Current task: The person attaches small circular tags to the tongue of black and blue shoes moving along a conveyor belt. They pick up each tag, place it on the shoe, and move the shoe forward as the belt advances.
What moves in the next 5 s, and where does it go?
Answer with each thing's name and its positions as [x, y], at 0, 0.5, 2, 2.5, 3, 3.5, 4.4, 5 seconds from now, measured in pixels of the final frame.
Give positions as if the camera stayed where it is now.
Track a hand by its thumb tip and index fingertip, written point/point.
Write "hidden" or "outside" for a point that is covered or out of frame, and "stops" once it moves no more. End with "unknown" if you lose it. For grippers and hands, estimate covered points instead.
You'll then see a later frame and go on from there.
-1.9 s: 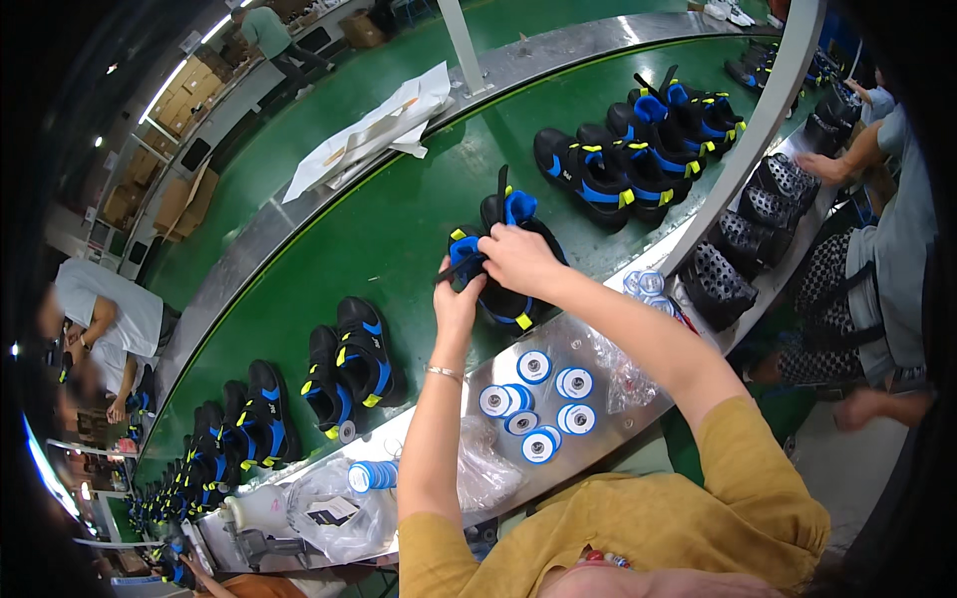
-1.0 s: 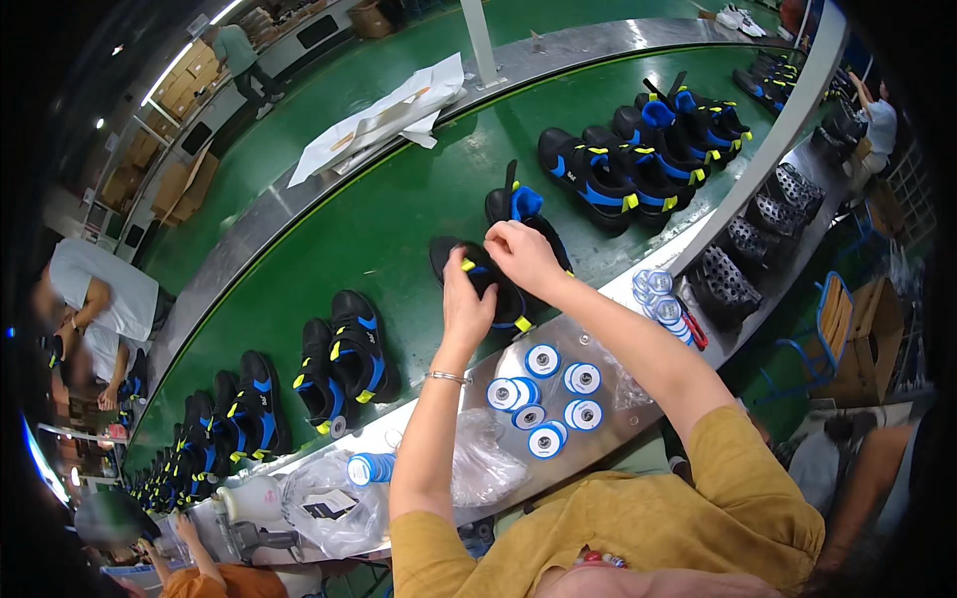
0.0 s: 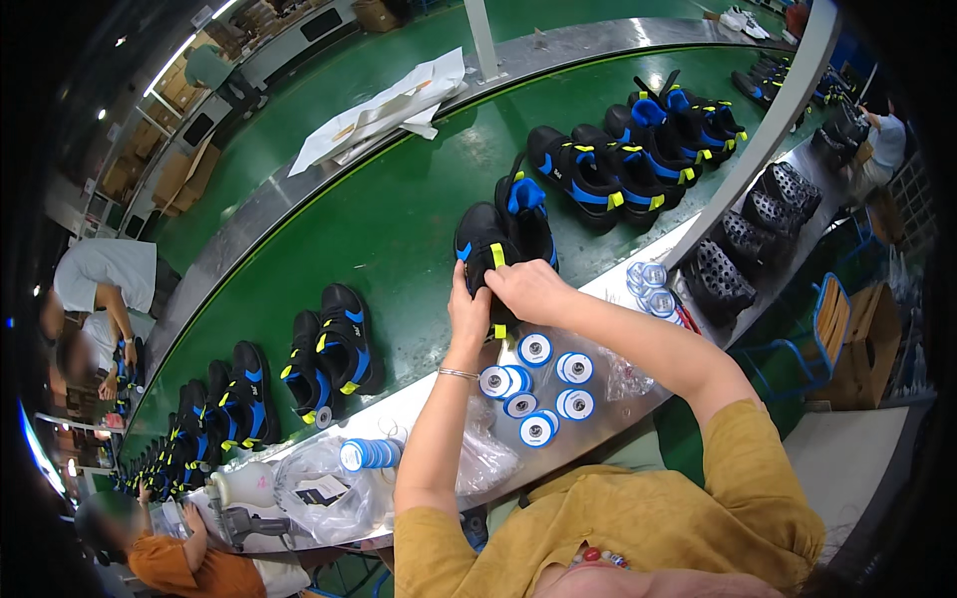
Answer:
black and blue shoe: [484, 266] [487, 265] [435, 281] [420, 292] stops
black and blue shoe: [528, 221] [528, 221] [505, 245] [498, 259] [496, 266] [501, 267] [499, 257] [483, 269]
left hand: [483, 285]/[457, 261] [492, 298]/[460, 259] [422, 282]/[401, 263] [474, 262]/[460, 242] [479, 270]/[455, 245] [479, 275]/[479, 252] [484, 272]/[483, 253] [462, 297]/[467, 284]
right hand: [502, 292]/[500, 284] [515, 257]/[510, 250] [516, 290]/[514, 274] [519, 238]/[507, 216] [506, 249]/[500, 233] [509, 247]/[497, 245] [507, 278]/[497, 267] [486, 240]/[486, 242]

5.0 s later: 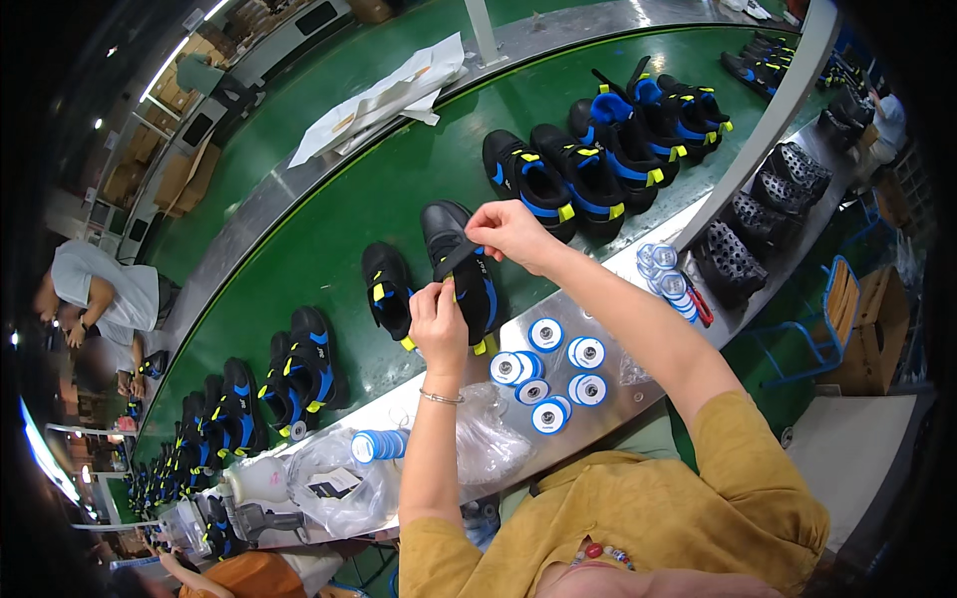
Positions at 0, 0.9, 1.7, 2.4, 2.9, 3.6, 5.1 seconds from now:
black and blue shoe: [461, 269] [448, 274] [441, 286] stops
round blue and white tag: hidden hidden hidden hidden [551, 321] [558, 314] [566, 296]
thin clear plastic tag fastener: hidden hidden [600, 271] [635, 208] [607, 282] [562, 302] [562, 283]
left hand: [447, 296]/[451, 282] [425, 311]/[423, 293] [623, 333]/[621, 311] [649, 345]/[642, 314] [550, 325]/[541, 307] [557, 313]/[549, 314] [557, 279]/[556, 286]
right hand: [469, 234]/[469, 236] [482, 290]/[493, 295] [601, 263]/[605, 257] [641, 183]/[639, 189] [610, 272]/[603, 277] [573, 305]/[570, 307] [569, 289]/[568, 288]

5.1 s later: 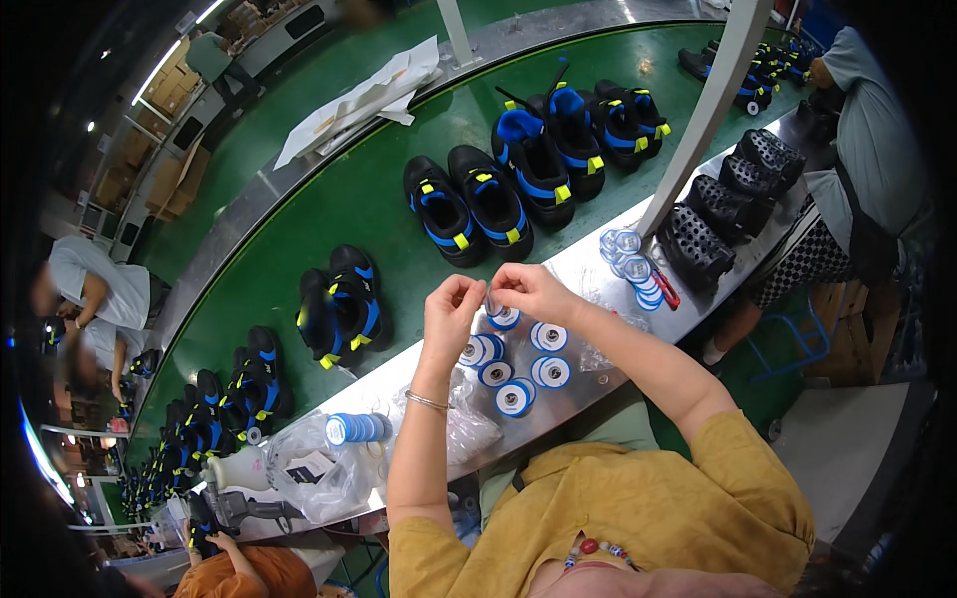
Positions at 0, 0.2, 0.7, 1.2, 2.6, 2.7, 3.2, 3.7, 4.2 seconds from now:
round blue and white tag: [492, 300] [494, 289] [489, 293] [485, 263] [466, 278] [465, 280] [454, 279] [452, 283] [446, 288]
thin clear plastic tag fastener: [487, 287] [489, 270] [478, 268] [471, 250] [459, 273] [457, 275] [451, 262] [439, 268] [430, 274]
left hand: [481, 283]/[482, 291] [483, 293]/[476, 279] [486, 296]/[479, 292] [460, 247]/[455, 249] [439, 278]/[443, 278] [434, 278]/[437, 280] [443, 262]/[443, 266] [431, 266]/[430, 270] [433, 281]/[426, 259]
right hand: [494, 293]/[495, 292] [497, 276]/[496, 280] [484, 270]/[485, 272] [482, 255]/[485, 256] [473, 268]/[468, 259] [472, 266]/[469, 261] [459, 251]/[457, 252] [444, 263]/[444, 264] [433, 271]/[439, 271]

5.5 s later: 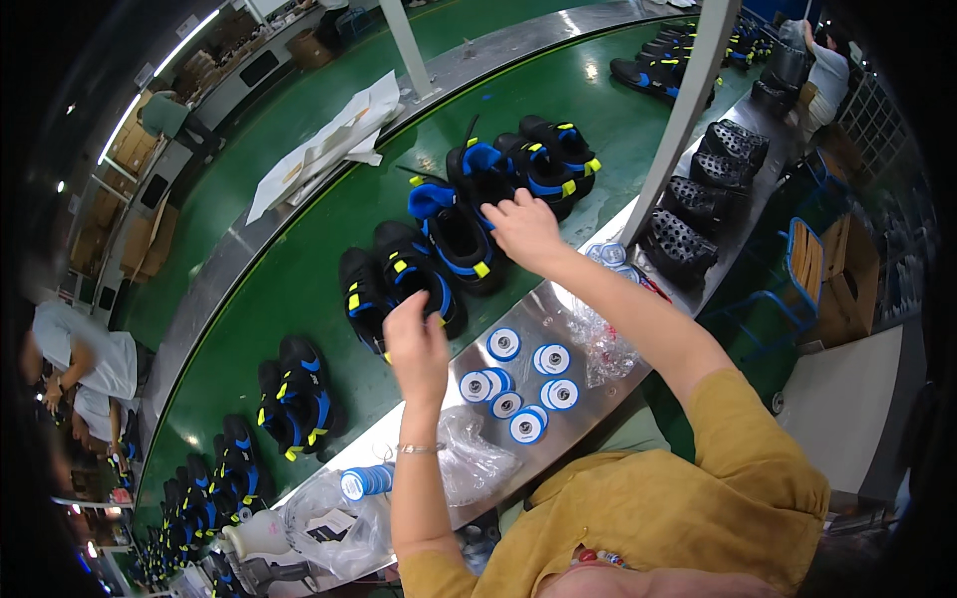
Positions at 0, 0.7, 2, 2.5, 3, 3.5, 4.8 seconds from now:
black and blue shoe: [455, 236] [458, 222] [486, 247] stops
black and blue shoe: [487, 187] [568, 137] [538, 220] stops
left hand: [431, 318]/[420, 297] [474, 272]/[464, 257] [590, 358]/[585, 337] [592, 356]/[584, 336] [609, 349]/[592, 327] [612, 351]/[598, 323] [604, 345]/[594, 310]
right hand: [502, 229]/[495, 214] [554, 183]/[552, 179] [576, 313]/[573, 304] [597, 293]/[591, 290] [563, 293]/[561, 287] [562, 263]/[561, 262] [550, 269]/[551, 269]

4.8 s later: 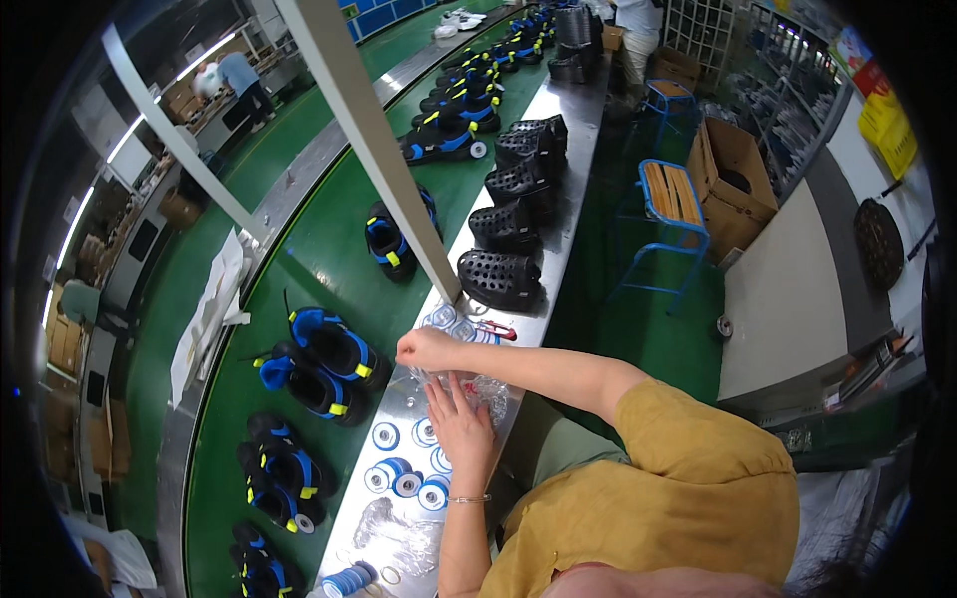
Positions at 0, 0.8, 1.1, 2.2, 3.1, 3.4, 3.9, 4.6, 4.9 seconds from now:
round blue and white tag: [386, 435] [389, 429] [390, 426] [380, 428] [358, 448] [361, 456] hidden hidden hidden
thin clear plastic tag fastener: hidden hidden [404, 381] [378, 418] [351, 438] [345, 447] [341, 441] [336, 442] [332, 450]
left hand: [481, 405]/[453, 380] [407, 431]/[396, 421] [390, 429]/[375, 420] [375, 422]/[373, 421] [352, 443]/[355, 440] [348, 450]/[349, 450] [333, 448]/[331, 447] [328, 451]/[329, 448] [325, 454]/[328, 452]
right hand: [399, 361]/[403, 359] [402, 337]/[406, 337] [403, 378]/[409, 377] [376, 415]/[380, 412] [354, 436]/[358, 433] [351, 446]/[352, 443] [350, 438]/[353, 435] [349, 439]/[347, 436] [340, 450]/[338, 447]

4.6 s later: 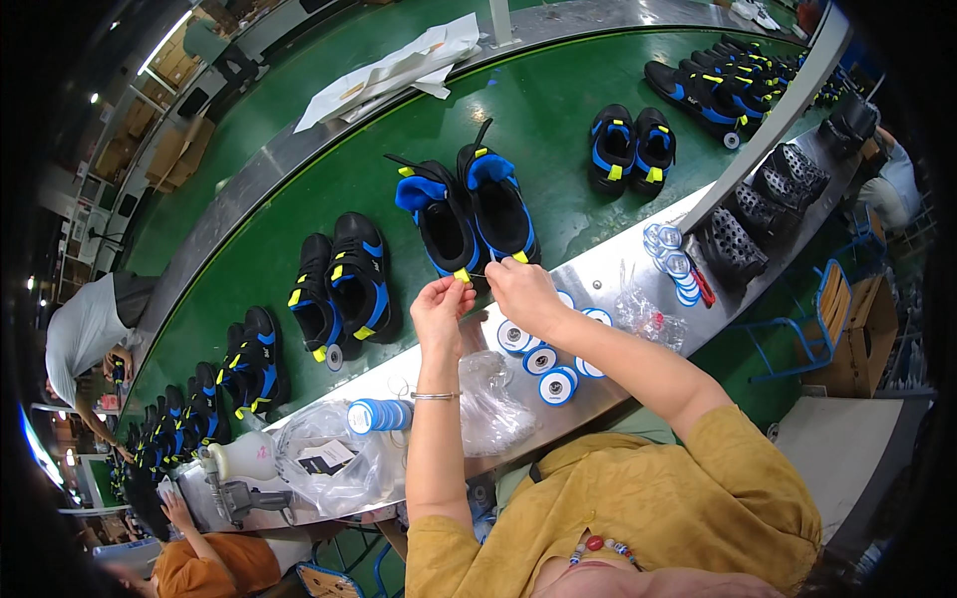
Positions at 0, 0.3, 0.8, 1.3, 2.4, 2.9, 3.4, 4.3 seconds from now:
round blue and white tag: hidden hidden [454, 298] [458, 296] [449, 303] [445, 305] [433, 305] [522, 289]
thin clear plastic tag fastener: [476, 277] [464, 281] [437, 273] [428, 274] [419, 287] [418, 287] [419, 284] hidden
left hand: [457, 279]/[458, 277] [451, 281]/[452, 280] [431, 273]/[431, 276] [423, 277]/[426, 279] [421, 297]/[407, 279] [427, 299]/[414, 279] [425, 298]/[402, 282] [449, 214]/[423, 199]
right hand: [496, 282]/[496, 278] [476, 287]/[476, 283] [451, 283]/[452, 274] [435, 280]/[437, 274] [426, 289]/[421, 279] [430, 294]/[426, 284] [432, 286]/[429, 273] [505, 207]/[508, 179]

